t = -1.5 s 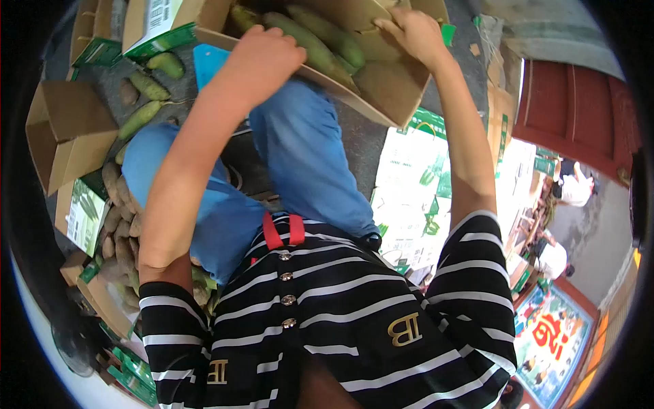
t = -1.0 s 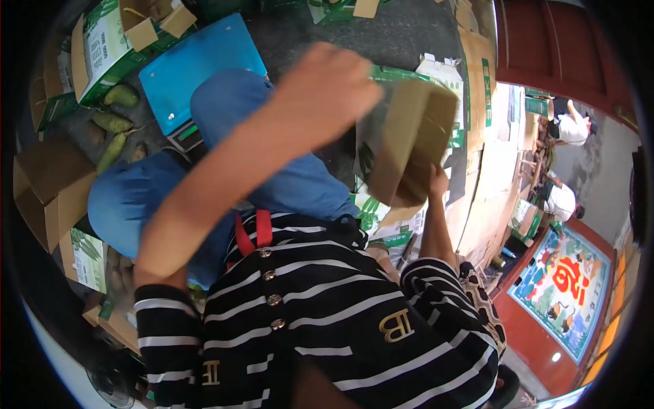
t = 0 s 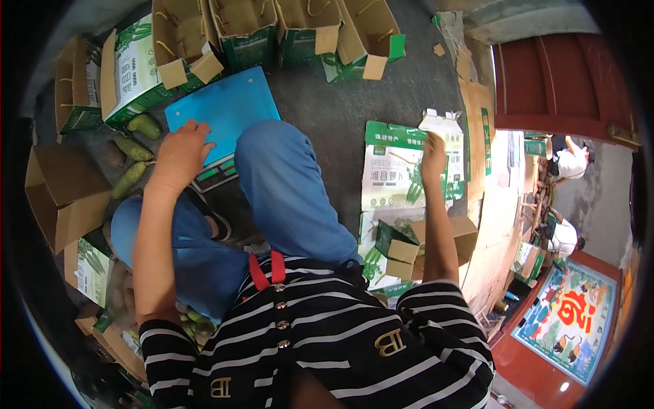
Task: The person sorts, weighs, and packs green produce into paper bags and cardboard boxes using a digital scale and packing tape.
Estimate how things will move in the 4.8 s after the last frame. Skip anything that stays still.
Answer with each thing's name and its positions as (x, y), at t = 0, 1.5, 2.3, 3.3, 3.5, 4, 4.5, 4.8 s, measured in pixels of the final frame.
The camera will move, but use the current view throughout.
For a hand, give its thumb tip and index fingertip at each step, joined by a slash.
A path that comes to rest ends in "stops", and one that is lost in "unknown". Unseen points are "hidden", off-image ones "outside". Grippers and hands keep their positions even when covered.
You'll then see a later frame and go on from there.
green and white cardboard gift box: (363, 39) (363, 132) (365, 78) (207, 98) (206, 95) (189, 112) (192, 107) (203, 106)
left hand: (207, 147)/(204, 132) (207, 153)/(201, 140) (179, 133)/(170, 119) (131, 108)/(117, 97) (136, 103)/(123, 93) (151, 105)/(135, 92) (169, 96)/(161, 86) (148, 75)/(146, 73)
right hand: (427, 143)/(428, 133) (426, 153)/(438, 149) (455, 81)/(458, 84) (287, 52)/(301, 60) (283, 49)/(295, 60) (296, 96)/(296, 87) (267, 144)/(264, 129) (272, 144)/(271, 128)

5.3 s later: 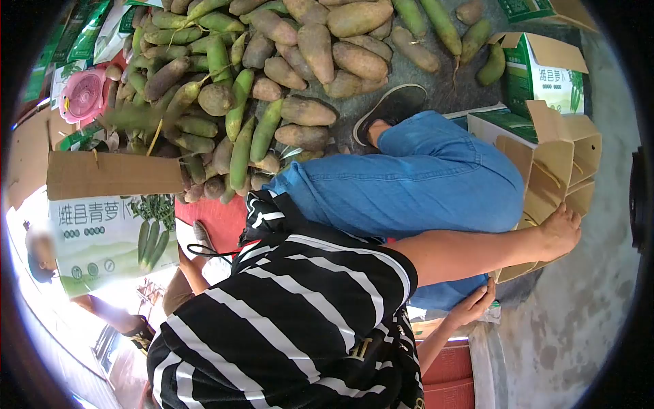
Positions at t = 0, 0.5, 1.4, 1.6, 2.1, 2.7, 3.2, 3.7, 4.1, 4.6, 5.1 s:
left hand: (572, 238)/(576, 226) (561, 243)/(570, 229) (284, 126)/(279, 132) (249, 171)/(248, 179) (255, 184)/(255, 192) (247, 192)/(247, 199) (244, 200)/(243, 206) (240, 212)/(240, 216) (238, 205)/(242, 209) (226, 211)/(237, 212) (226, 218)/(244, 217)
right hand: (487, 287)/(493, 279) (486, 290)/(491, 283) (346, 288)/(342, 285) (336, 291)/(333, 287) (328, 299)/(325, 294) (324, 309)/(322, 303) (317, 316)/(315, 309) (318, 315)/(316, 307) (312, 305)/(310, 301) (301, 301)/(299, 297) (312, 308)/(307, 304)

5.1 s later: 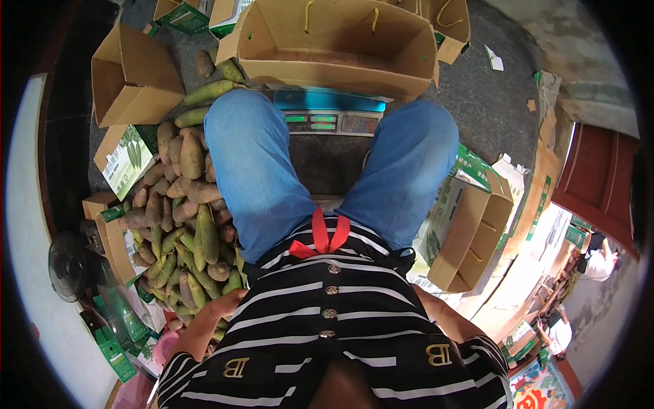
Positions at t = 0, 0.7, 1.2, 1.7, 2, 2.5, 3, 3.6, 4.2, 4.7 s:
green and white cardboard gift box: (467, 233) (471, 231) (470, 227) (506, 128) (503, 56) (482, 45) (465, 42) stops
long green radish: (207, 233) (207, 233) (207, 233) (207, 233) (207, 233) (207, 233) (207, 233) (209, 227) (199, 120) hidden
left hand: (256, 311)/(265, 300) (251, 299)/(261, 285) (241, 285)/(244, 276) (257, 177)/(255, 164) (277, 158)/(280, 136) (280, 158)/(280, 138) (255, 160)/(252, 143) (220, 246)/(205, 251) (204, 157)/(179, 141) (181, 171)/(168, 158)
right hand: (395, 300)/(393, 301) (470, 229)/(479, 224) (453, 258)/(455, 262) (508, 153)/(507, 162) (502, 67)/(505, 71) (475, 70)/(484, 59) (361, 48)/(359, 28) (340, 77)/(341, 66) (344, 81)/(347, 70) (340, 80)/(340, 69)

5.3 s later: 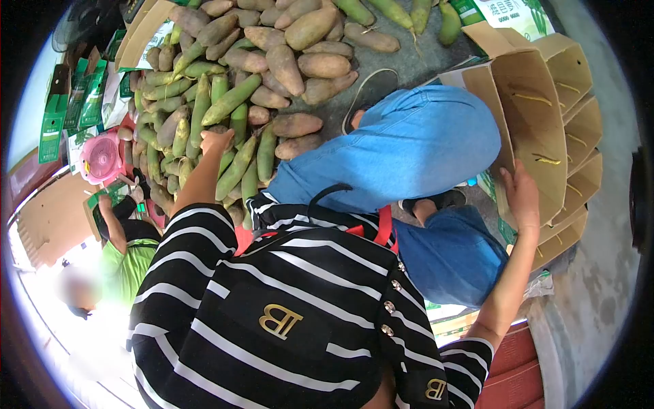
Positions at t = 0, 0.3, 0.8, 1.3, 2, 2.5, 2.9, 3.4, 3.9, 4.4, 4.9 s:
stubby brownish radish: (217, 134) (225, 136) (587, 139) hidden hidden hidden hidden hidden hidden hidden hidden
long green radish: (231, 99) (231, 99) (237, 95) (243, 91) (275, 86) (536, 120) hidden hidden hidden hidden hidden
long green radish: (201, 110) (201, 110) (201, 110) (201, 110) (201, 110) (201, 110) (202, 98) (210, 105) (461, 39) (503, 115) hidden
left hand: (232, 131)/(198, 136) (236, 137)/(213, 133) (519, 117)/(534, 54) (250, 86)/(239, 70) (281, 87)/(286, 96) (502, 128)/(517, 76) (221, 112)/(206, 111) (221, 105)/(221, 114) (437, 80)/(432, 32) (273, 88)/(264, 75) (233, 163)/(219, 149)

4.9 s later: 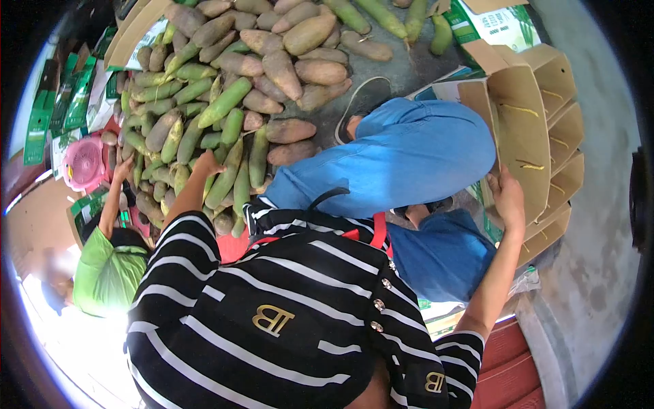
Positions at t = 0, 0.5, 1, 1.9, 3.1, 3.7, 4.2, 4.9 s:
long green radish: (209, 179) (325, 31) (512, 133) stops
slim green radish: hidden hidden hidden (288, 106) (214, 97) (214, 97) hidden hidden
bright green radish: (225, 102) (225, 102) (225, 102) (225, 102) (233, 103) (235, 101) (465, 59) hidden
left hand: (224, 169)/(210, 154) (349, 34)/(326, 3) (327, 99)/(321, 80) (280, 133)/(277, 115) (225, 131)/(211, 113) (239, 119)/(224, 122) (457, 97)/(460, 43) (490, 129)/(484, 110)

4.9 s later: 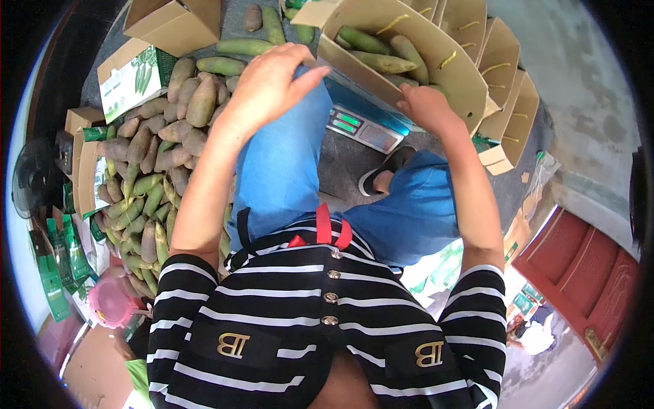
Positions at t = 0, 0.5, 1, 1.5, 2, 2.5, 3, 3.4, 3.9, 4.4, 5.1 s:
green and white cardboard gift box: (401, 63) (404, 69) (415, 68) (407, 64) (453, 128) (431, 286) (416, 286) stops
green and white cardboard gift box: (513, 123) (513, 123) (513, 123) (513, 123) (513, 123) (513, 123) (513, 123) (521, 134) (491, 159) (484, 178) (414, 39)
left hand: (319, 73)/(308, 63) (302, 68)/(289, 59) (357, 16)/(336, 5) (343, 11)/(328, 6) (446, 57)/(436, 46) (415, 264)/(413, 260) (475, 195)/(479, 183) (385, 82)/(386, 67) (391, 80)/(390, 64) (387, 76)/(384, 60) (368, 103)/(363, 92)
right hand: (400, 105)/(406, 95) (404, 91)/(418, 93) (492, 98)/(495, 103) (471, 104)/(475, 112) (479, 191)/(479, 199) (448, 319)/(447, 321) (484, 273)/(486, 269) (504, 146)/(511, 144) (472, 192)/(476, 194) (475, 199)/(476, 202) (463, 111)/(464, 101)

